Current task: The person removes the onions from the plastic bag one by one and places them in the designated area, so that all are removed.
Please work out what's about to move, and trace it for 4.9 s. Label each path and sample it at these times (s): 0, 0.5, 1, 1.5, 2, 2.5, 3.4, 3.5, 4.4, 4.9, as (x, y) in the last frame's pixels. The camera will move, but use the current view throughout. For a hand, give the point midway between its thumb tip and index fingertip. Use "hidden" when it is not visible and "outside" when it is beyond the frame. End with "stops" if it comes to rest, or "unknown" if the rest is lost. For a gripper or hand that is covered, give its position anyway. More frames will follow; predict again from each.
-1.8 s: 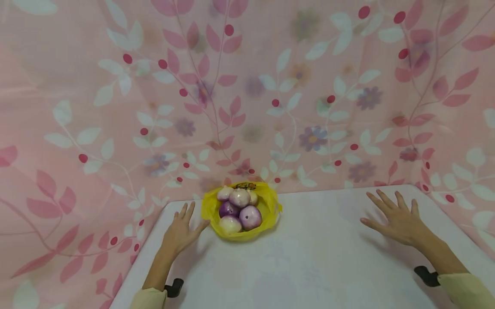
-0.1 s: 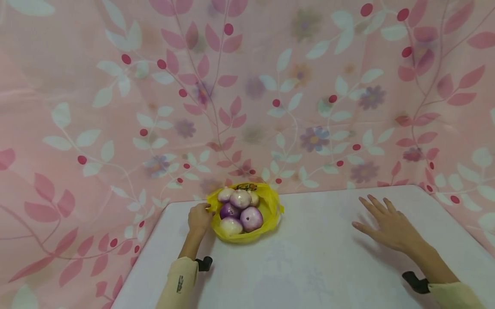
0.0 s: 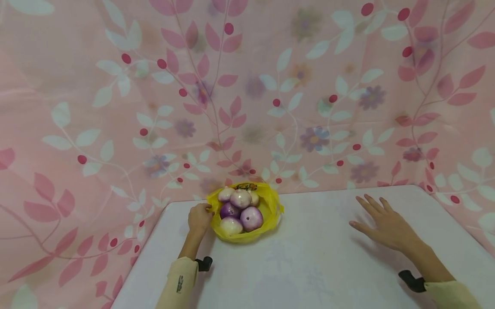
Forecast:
pale pinkish onion: (241, 199) (241, 199) (241, 199) (241, 199) (241, 199) (241, 199) (241, 198) (241, 198) (246, 196) (258, 193)
right hand: (356, 212) (332, 206) (304, 206) (280, 206) (260, 204) (245, 198) (240, 200) (239, 200) (242, 193) (257, 195)

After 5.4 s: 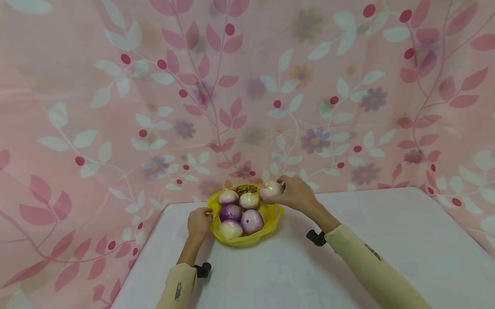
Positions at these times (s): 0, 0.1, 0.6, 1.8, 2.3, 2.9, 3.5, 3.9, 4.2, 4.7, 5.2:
pale pinkish onion: (271, 192) (274, 192) (291, 190) (327, 195) (332, 201) stops
right hand: (269, 195) (272, 194) (290, 192) (326, 195) (331, 201) (333, 202) (333, 194) (317, 194) (302, 198) (279, 206) (262, 214)

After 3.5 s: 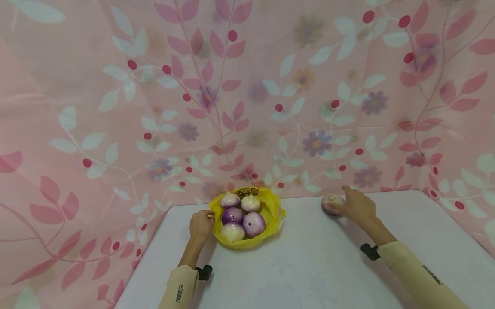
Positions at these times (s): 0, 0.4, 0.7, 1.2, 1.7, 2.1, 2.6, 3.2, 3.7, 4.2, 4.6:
light purple onion: (254, 225) (254, 225) (254, 225) (254, 225) (254, 225) (254, 225) (253, 224) (253, 224) (256, 222) (266, 218) (283, 212)
right hand: (335, 197) (318, 197) (303, 201) (281, 208) (264, 216) (256, 223) (250, 223) (247, 223) (252, 222) (265, 218) (281, 212)

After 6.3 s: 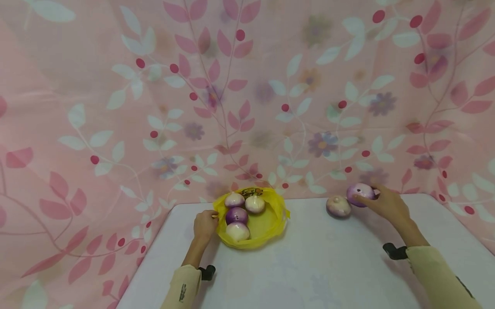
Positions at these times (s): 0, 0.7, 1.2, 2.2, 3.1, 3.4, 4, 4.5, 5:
light purple onion: (360, 196) (368, 203) stops
right hand: (362, 191) (373, 201) (374, 199) (335, 202) (288, 211) (276, 214) (257, 221) (246, 225) (239, 231)

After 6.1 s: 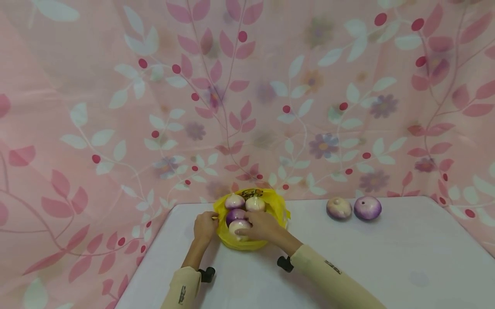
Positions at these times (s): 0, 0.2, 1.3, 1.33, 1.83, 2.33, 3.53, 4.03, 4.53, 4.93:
cream-white onion: (240, 229) (243, 227) (280, 215) (283, 216) (309, 208) (336, 201) (387, 193) (395, 201) (392, 206) (391, 209)
right hand: (237, 229) (242, 228) (282, 214) (283, 214) (310, 206) (340, 198) (399, 192) (406, 203) unknown

